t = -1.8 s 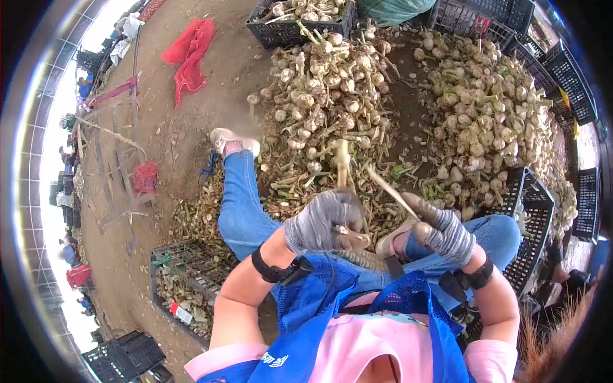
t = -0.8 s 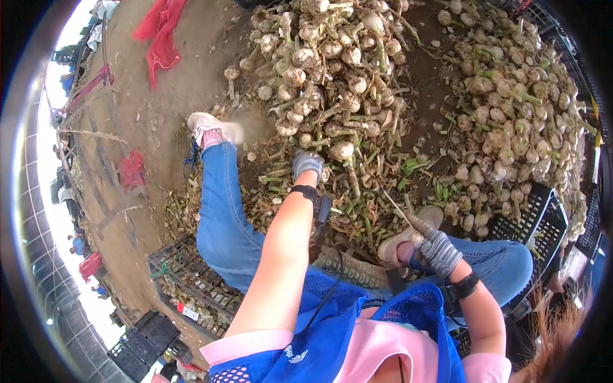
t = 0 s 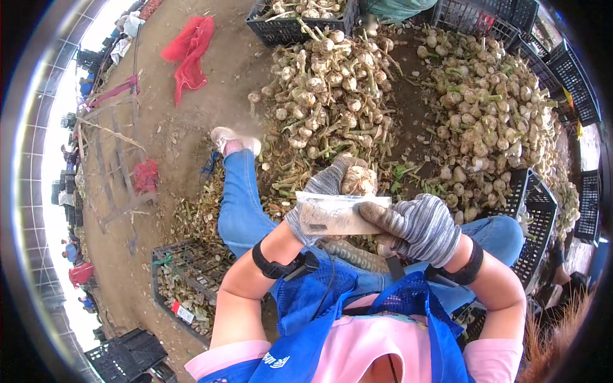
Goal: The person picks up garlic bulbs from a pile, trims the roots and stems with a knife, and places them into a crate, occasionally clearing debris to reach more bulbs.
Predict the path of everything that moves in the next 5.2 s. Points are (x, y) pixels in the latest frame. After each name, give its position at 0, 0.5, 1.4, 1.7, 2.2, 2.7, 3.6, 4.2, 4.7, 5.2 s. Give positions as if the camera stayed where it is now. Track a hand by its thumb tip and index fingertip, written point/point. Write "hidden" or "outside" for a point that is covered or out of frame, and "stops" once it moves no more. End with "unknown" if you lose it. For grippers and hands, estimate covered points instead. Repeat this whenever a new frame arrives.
broad-bladed knife: (340, 214) (434, 158) (402, 196) (392, 186) (387, 176) (341, 185) (415, 167) (403, 201) (393, 185) (391, 167)
garlic bulb: (359, 181) (355, 218) (331, 171) hidden hidden hidden hidden hidden hidden hidden
garlic bulb: hidden hidden hidden (315, 132) (318, 142) (352, 156) (356, 210) (306, 172) hidden hidden
left hand: (355, 167)/(368, 166) (369, 239)/(363, 198) (340, 147)/(336, 151) (370, 129)/(359, 119) (326, 150)/(321, 151) (347, 169)/(360, 149) (364, 229)/(362, 199) (320, 175)/(314, 177) (348, 150)/(338, 142) (363, 166)/(350, 144)
right hand: (381, 236)/(362, 207) (436, 202)/(438, 175) (415, 216)/(409, 204) (406, 204)/(401, 194) (402, 197)/(398, 183) (380, 211)/(363, 176) (431, 202)/(432, 175) (414, 219)/(409, 207) (406, 202)/(400, 194) (410, 196)/(405, 175)

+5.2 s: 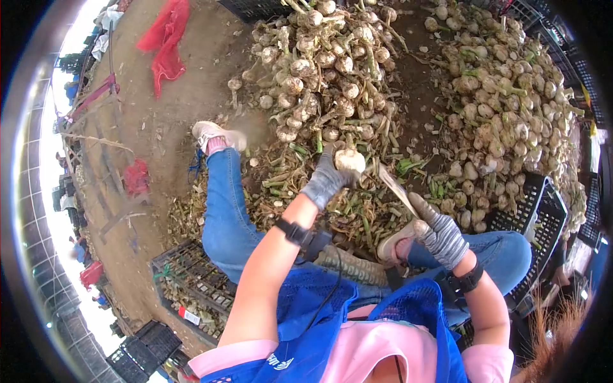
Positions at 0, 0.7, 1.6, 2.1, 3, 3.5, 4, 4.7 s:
broad-bladed knife: (396, 188) (337, 288) (424, 228) (390, 194) (371, 227) (322, 300) (405, 219) (384, 211)
large garlic bulb: (350, 161) (361, 233) (287, 222) hidden hidden hidden hidden hidden
garlic bulb: hidden hidden hidden (348, 82) (325, 200) (355, 244) (319, 233) (353, 163)
left hand: (361, 176)/(345, 146) (369, 292)/(361, 241) (298, 215)/(290, 221) (364, 102)/(351, 80) (348, 222)/(336, 178) (371, 285)/(361, 241) (328, 257)/(318, 195) (330, 177)/(336, 160)
right hand: (415, 227)/(411, 199) (387, 291)/(362, 282) (428, 240)/(422, 223) (409, 218)/(402, 203) (408, 267)/(403, 233) (374, 316)/(351, 302) (418, 273)/(417, 232) (397, 237)/(392, 226)

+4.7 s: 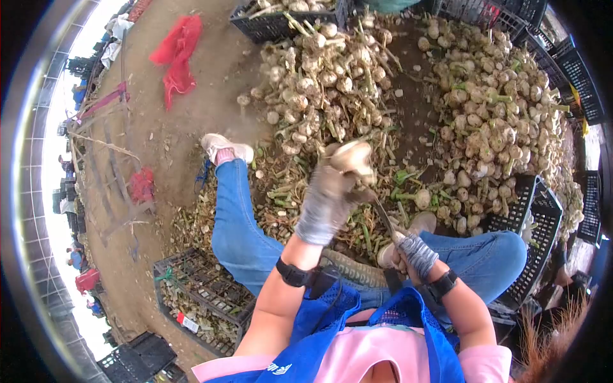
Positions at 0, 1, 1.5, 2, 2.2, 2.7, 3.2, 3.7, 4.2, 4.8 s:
broad-bladed knife: (382, 214) (356, 218) (391, 188) (372, 231) (395, 224) (403, 173) (441, 159) (358, 222) (335, 280) (386, 228)
garlic bulb: hidden (351, 186) (349, 258) (355, 260) (317, 242) hidden hidden hidden hidden hidden
garlic bulb: hidden hidden hidden hidden hidden (375, 146) (358, 155) (336, 197) (350, 245) (342, 265)
left hand: (333, 168)/(339, 156) (357, 211)/(357, 169) (359, 289)/(360, 241) (355, 281)/(351, 270) (330, 252)/(315, 243) (381, 146)/(380, 135) (356, 161)/(353, 150) (355, 227)/(349, 182) (361, 268)/(363, 232) (358, 282)/(360, 255)
right hand: (395, 237)/(390, 229) (387, 252)/(379, 217) (409, 233)/(410, 208) (409, 268)/(399, 235) (414, 242)/(406, 223) (407, 191)/(407, 184) (438, 170)/(435, 171) (396, 254)/(387, 222) (381, 289)/(357, 280) (411, 271)/(405, 235)

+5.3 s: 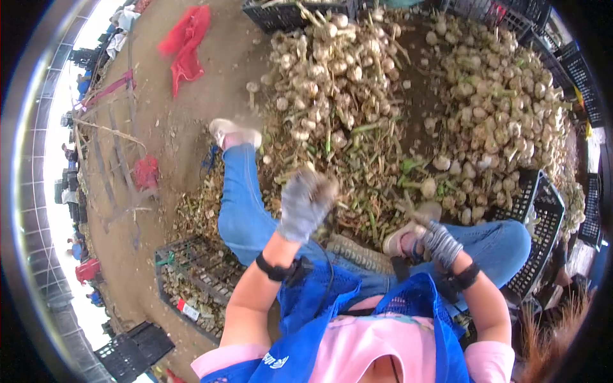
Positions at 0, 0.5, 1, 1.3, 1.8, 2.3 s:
broad-bladed knife: (410, 208) (411, 179) (410, 176) (419, 176) (443, 154) (416, 140)
garlic stem and root trimmings: (356, 196) (379, 189) (354, 212) (308, 193) (322, 202) (301, 197)
left hand: (334, 183)/(328, 186) (399, 148)/(401, 134) (342, 203)/(345, 190) (334, 205)/(334, 201) (378, 225)/(385, 219) (285, 213)/(284, 208)
right hand: (415, 226)/(410, 212) (410, 194)/(413, 188) (408, 191)/(410, 187) (414, 188)/(417, 183) (437, 183)/(447, 166) (413, 173)/(421, 152)

